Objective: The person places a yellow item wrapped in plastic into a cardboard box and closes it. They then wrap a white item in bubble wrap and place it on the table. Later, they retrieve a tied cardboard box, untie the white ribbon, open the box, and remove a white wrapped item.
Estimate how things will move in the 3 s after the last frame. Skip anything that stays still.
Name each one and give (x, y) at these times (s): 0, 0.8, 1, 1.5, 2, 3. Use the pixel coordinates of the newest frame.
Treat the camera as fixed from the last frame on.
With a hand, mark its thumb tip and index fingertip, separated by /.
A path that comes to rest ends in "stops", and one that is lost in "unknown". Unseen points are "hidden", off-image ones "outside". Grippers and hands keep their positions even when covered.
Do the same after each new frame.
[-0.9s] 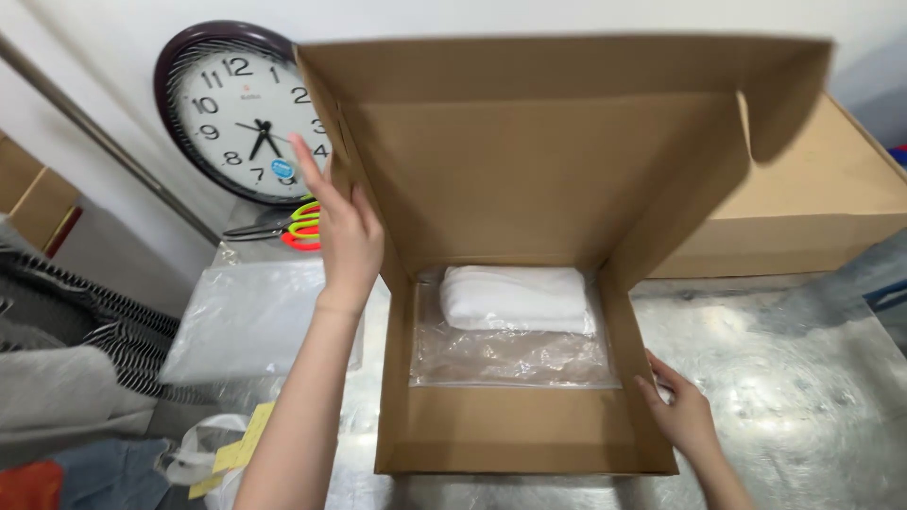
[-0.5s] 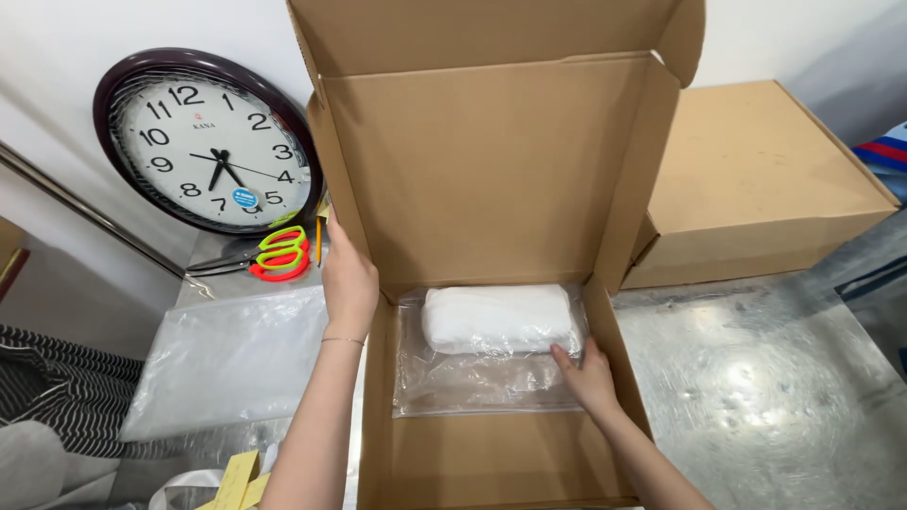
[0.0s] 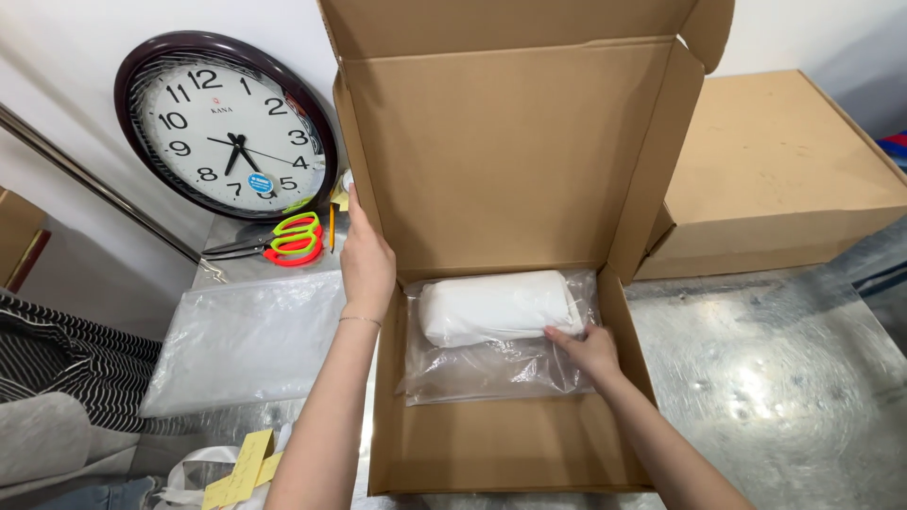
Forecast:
brown cardboard box with hinged lid: (507, 272) (513, 277) (509, 284) (505, 296) (546, 378) (533, 420)
white roll in clear plastic bag: (499, 329) (527, 344) (676, 385) (779, 386) (802, 444) (802, 444)
left hand: (370, 239)/(350, 190) (365, 240)/(348, 198) (362, 240)/(345, 199) (362, 257)/(341, 216) (377, 394)/(372, 379) outside/(387, 482)
right hand: (551, 330)/(576, 334) (607, 331)/(614, 327) (826, 393)/(819, 393) (787, 443)/(797, 460) (813, 385)/(774, 377) (736, 453)/(689, 447)

